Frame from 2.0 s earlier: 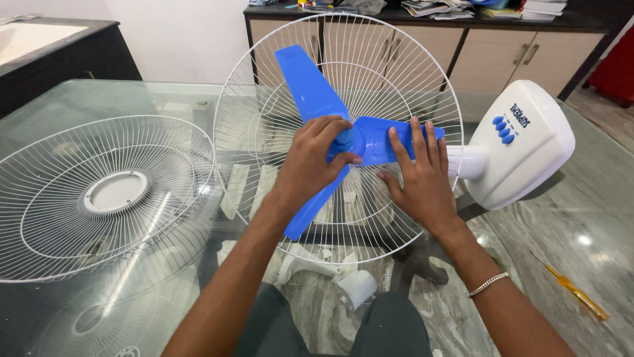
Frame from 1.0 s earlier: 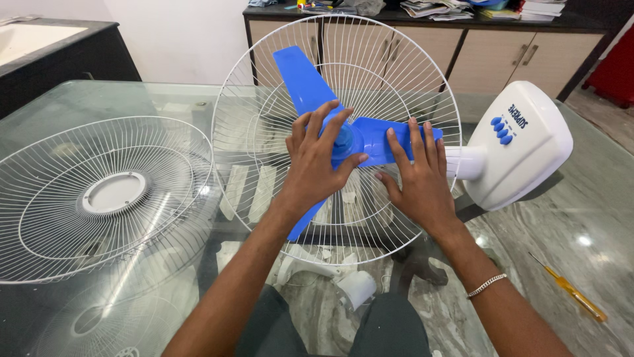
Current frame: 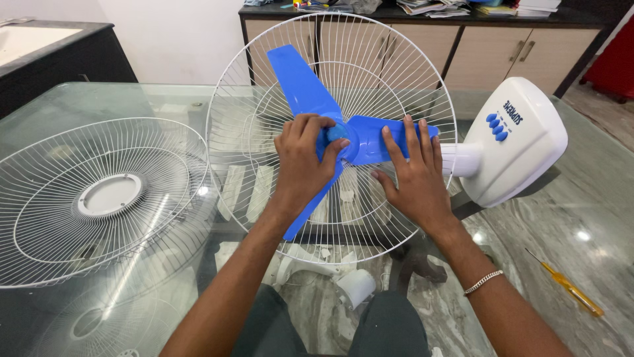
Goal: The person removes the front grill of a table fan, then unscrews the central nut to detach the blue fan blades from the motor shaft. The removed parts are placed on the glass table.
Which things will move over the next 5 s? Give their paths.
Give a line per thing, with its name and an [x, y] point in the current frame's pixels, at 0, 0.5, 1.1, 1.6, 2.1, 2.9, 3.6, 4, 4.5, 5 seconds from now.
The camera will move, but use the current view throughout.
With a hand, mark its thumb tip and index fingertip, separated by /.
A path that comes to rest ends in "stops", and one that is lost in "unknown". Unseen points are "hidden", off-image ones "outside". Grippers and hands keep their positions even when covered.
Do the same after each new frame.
blue fan blade nut: [336, 135] [336, 133] [337, 138] [336, 136] [335, 135] [336, 123] [305, 118] [314, 117] [341, 128] [337, 129]
left hand: [347, 142]/[333, 124] [355, 149]/[329, 126] [336, 145]/[349, 125] [346, 145]/[335, 127] [354, 152]/[325, 128] [353, 138]/[338, 111] [286, 120]/[298, 115] [297, 123]/[310, 100] [328, 131]/[336, 110] [347, 150]/[332, 110]
right hand: [372, 173]/[387, 129] [373, 174]/[387, 129] [373, 174]/[386, 130] [372, 173]/[386, 129] [372, 174]/[385, 129] [372, 174]/[385, 128] [369, 177]/[382, 130] [336, 169]/[348, 119] [337, 150]/[345, 106] [347, 152]/[343, 105]

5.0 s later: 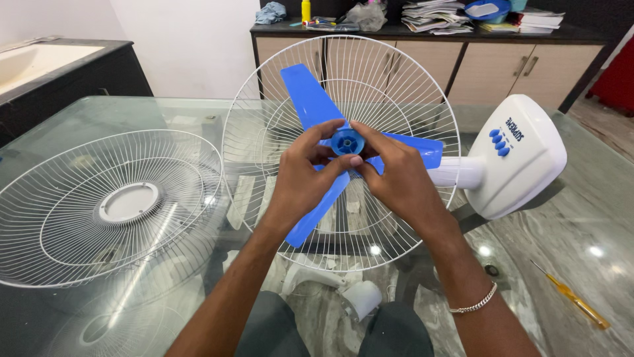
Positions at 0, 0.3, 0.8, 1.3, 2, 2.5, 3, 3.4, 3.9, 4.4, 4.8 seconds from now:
blue fan blade nut: [347, 143] [323, 136] [235, 149] [165, 162] [112, 196] [95, 209] [111, 193] [118, 199] stops
left hand: [356, 162]/[342, 124] [335, 150]/[318, 122] [249, 160]/[230, 137] [182, 172]/[160, 155] [132, 205]/[112, 191] [113, 217]/[95, 198] [121, 203]/[110, 187] [135, 207]/[121, 185] [144, 168]/[127, 144] [233, 150]/[224, 129] [302, 153]/[292, 132]
right hand: [356, 164]/[353, 120] [343, 168]/[353, 121] [330, 184]/[337, 137] [329, 183]/[336, 138] [199, 174]/[197, 126] [152, 179]/[156, 142] [146, 207]/[151, 178] [145, 207]/[151, 186] [152, 169]/[149, 153] [304, 156]/[303, 140] [374, 162]/[376, 147]

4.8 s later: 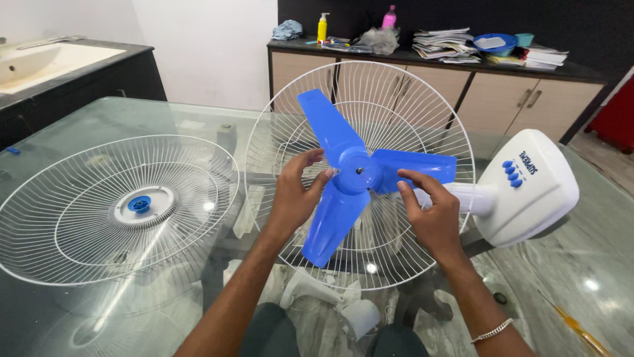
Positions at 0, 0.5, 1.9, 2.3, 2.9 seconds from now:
blue three-blade fan rotor: [357, 171] [360, 172] [363, 164] [360, 162] [363, 159]
left hand: [331, 172]/[322, 152] [355, 169]/[330, 152] [352, 178]/[343, 165] [361, 167]/[344, 166] [364, 157]/[347, 159]
right hand: [401, 186]/[403, 171] [396, 199]/[400, 183] [390, 189]/[406, 157] [386, 188]/[405, 152] [381, 190]/[404, 154]

